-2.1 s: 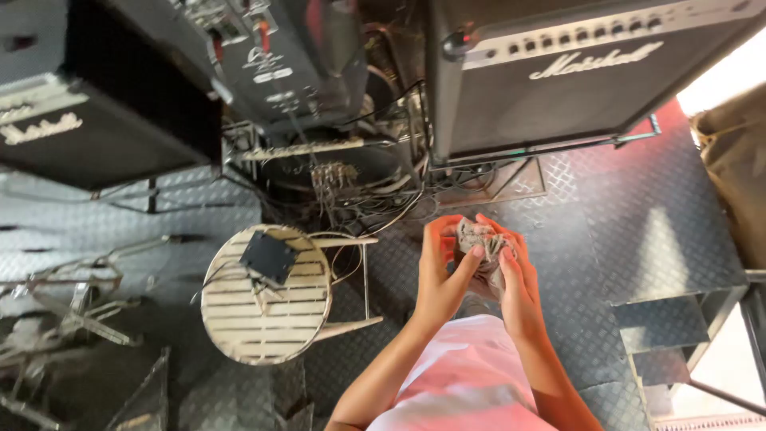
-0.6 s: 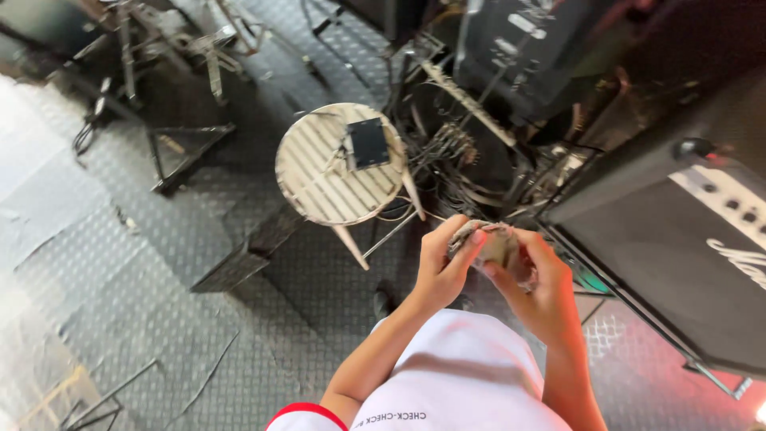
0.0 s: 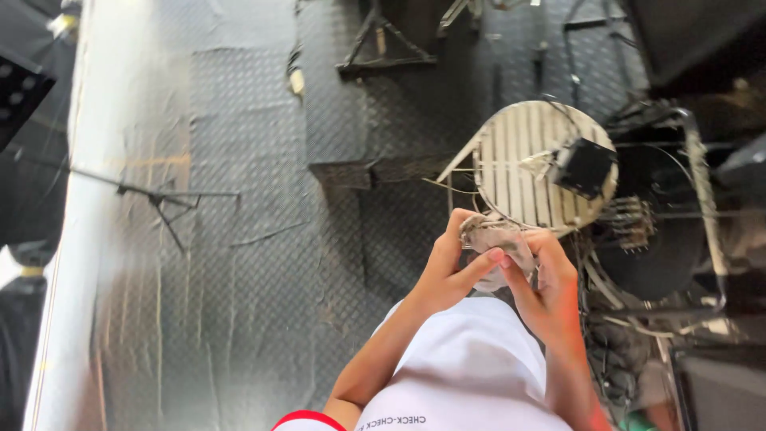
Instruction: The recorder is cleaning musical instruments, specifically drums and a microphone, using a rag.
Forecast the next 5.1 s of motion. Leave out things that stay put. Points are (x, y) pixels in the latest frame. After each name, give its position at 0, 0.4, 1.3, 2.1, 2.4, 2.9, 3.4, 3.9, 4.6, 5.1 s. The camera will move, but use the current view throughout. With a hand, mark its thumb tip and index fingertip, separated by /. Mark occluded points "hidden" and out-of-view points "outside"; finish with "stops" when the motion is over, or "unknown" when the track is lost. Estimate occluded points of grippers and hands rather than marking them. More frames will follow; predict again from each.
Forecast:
gray cleaning rag: (499, 249) (420, 240) (322, 124) (180, 43) (139, 26) (151, 71) (113, 89) (91, 105) (104, 53) (251, 53)
left hand: (498, 251)/(488, 228) (403, 244)/(403, 222) (335, 114)/(318, 104) (131, 77)/(137, 74) (103, 55)/(97, 50) (165, 64)/(157, 37) (76, 102)/(69, 95) (52, 99)/(66, 102) (124, 67)/(111, 44) (239, 46)/(239, 31)
right hand: (505, 257)/(513, 252) (444, 248)/(448, 244) (350, 145)/(350, 139) (198, 10)/(205, 11) outside (139, 87)/(129, 32) (146, 85)/(146, 73) (104, 61)/(106, 68) (114, 53)/(108, 22) (277, 68)/(282, 56)

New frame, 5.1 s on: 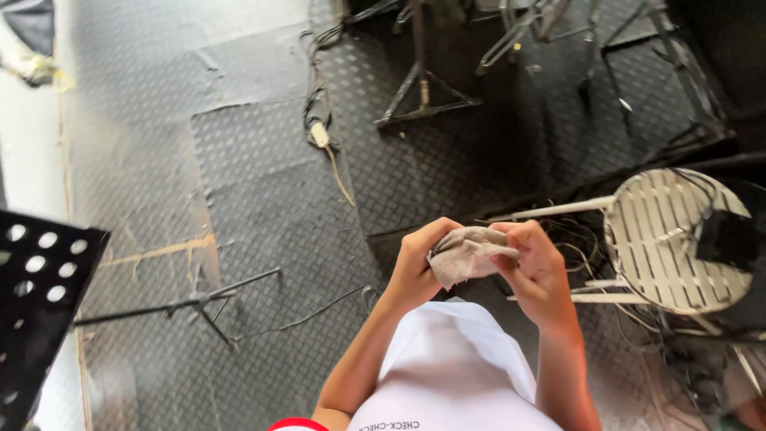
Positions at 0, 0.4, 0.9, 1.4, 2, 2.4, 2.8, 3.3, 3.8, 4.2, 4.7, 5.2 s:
gray cleaning rag: (468, 254) (619, 224) (685, 155) (722, 11) outside outside outside outside outside outside outside outside
left hand: (467, 257)/(466, 240) (581, 195)/(562, 163) (650, 160)/(657, 140) outside outside outside outside outside outside outside outside outside
right hand: (493, 259)/(503, 248) (656, 238)/(715, 202) (706, 177)/(737, 137) (748, 20)/(758, 18) outside outside outside outside outside outside outside outside

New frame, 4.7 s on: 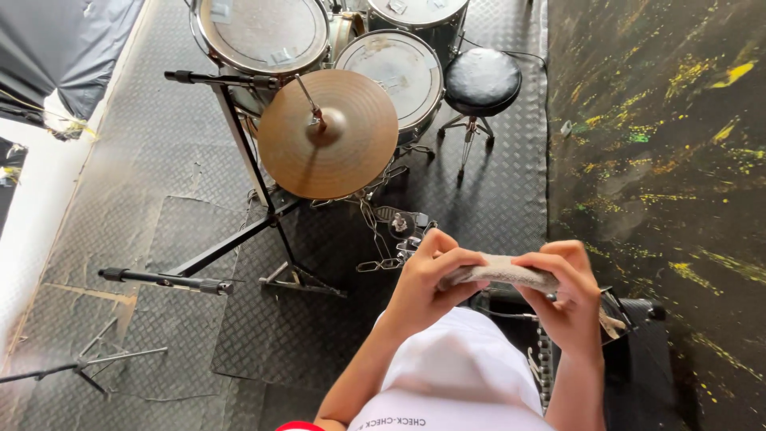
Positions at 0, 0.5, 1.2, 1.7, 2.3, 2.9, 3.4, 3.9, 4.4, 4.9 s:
gray cleaning rag: (498, 273) (468, 281) (537, 130) (560, 71) (596, 39) outside outside outside outside outside
left hand: (483, 288)/(482, 259) (460, 278)/(453, 254) (525, 151)/(527, 128) (566, 85)/(548, 56) (586, 33)/(579, 46) outside outside outside outside outside
right hand: (511, 279)/(519, 258) (495, 271)/(501, 256) (548, 151)/(547, 114) (570, 69)/(569, 50) (607, 39)/(602, 9) outside outside outside outside outside

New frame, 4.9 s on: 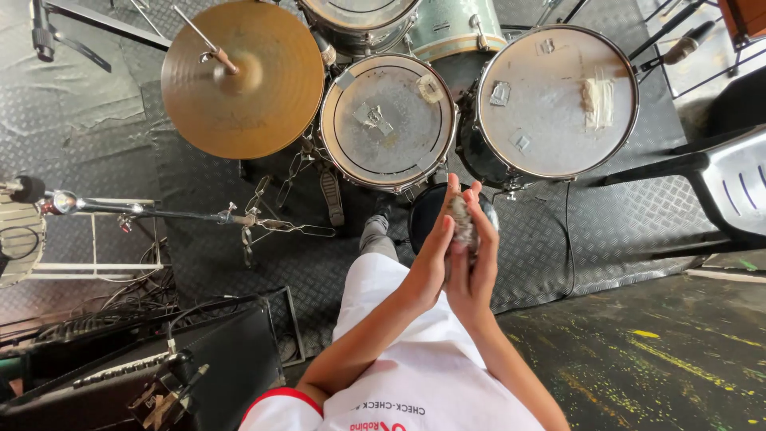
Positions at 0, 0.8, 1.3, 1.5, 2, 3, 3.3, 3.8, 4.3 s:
gray cleaning rag: (462, 223) (412, 15) outside outside outside outside outside outside outside
left hand: (447, 215)/(452, 177) (405, 19)/outside outside outside outside outside outside outside outside
right hand: (457, 240)/(470, 208) (420, 29)/(419, 16) outside outside outside outside outside outside outside

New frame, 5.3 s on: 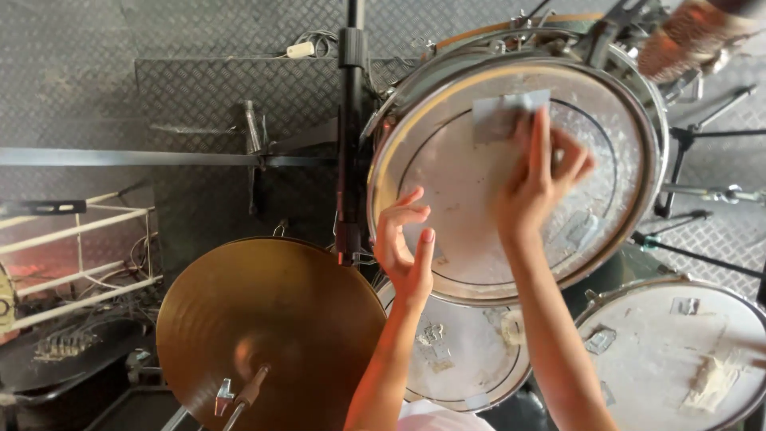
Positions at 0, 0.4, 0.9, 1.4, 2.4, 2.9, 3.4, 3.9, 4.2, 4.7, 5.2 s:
gray cleaning rag: (525, 132) (564, 207) (542, 102) (543, 239) (503, 153) (451, 195) (423, 200) (432, 269) (498, 199) (622, 208) (522, 271)
left hand: (431, 227)/(423, 216) (504, 200)/(495, 188) (511, 193)/(497, 177) (515, 201)/(504, 188) (428, 253)/(423, 227) (398, 262)/(392, 220) (385, 273)/(370, 228) (394, 272)/(380, 230) (450, 270)/(435, 236) (510, 277)/(501, 247) (570, 264)/(568, 240)
right hand: (531, 158)/(540, 118) (551, 215)/(563, 194) (534, 119)/(547, 96) (537, 259)/(554, 238) (490, 177)/(504, 146) (435, 212)/(426, 187) (416, 220)/(403, 196) (433, 293)/(420, 276) (490, 222)/(499, 200) (613, 226)/(630, 210) (517, 294)/(532, 278)

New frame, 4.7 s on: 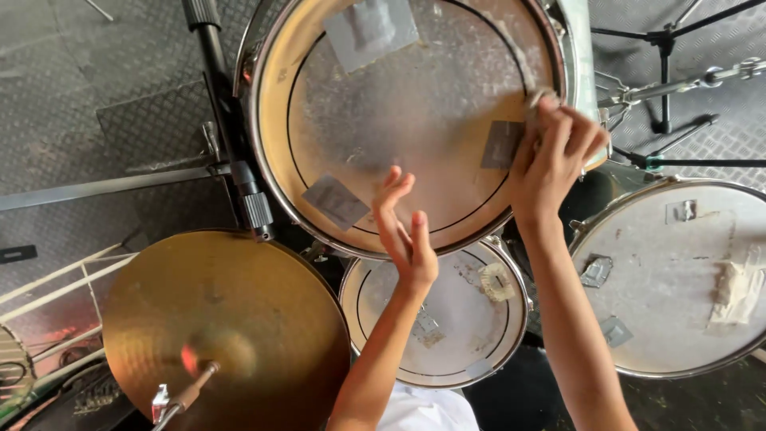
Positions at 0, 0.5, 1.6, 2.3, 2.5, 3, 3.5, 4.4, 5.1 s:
gray cleaning rag: (539, 108) (456, 209) (441, 299) (502, 421) outside (448, 429) (449, 358) (408, 311) (385, 330)
left hand: (420, 211)/(407, 182) (482, 181)/(477, 156) (446, 255)/(437, 250) outside/(486, 412) outside outside (432, 383)/(427, 367) (408, 354)/(396, 334) (373, 328)/(363, 313)
right hand: (537, 133)/(545, 106) (459, 235)/(465, 213) (428, 299)/(432, 284) (504, 412)/(504, 403) outside (448, 425)/(448, 418) (447, 359)/(456, 356) (405, 326)/(401, 310) (386, 345)/(378, 333)

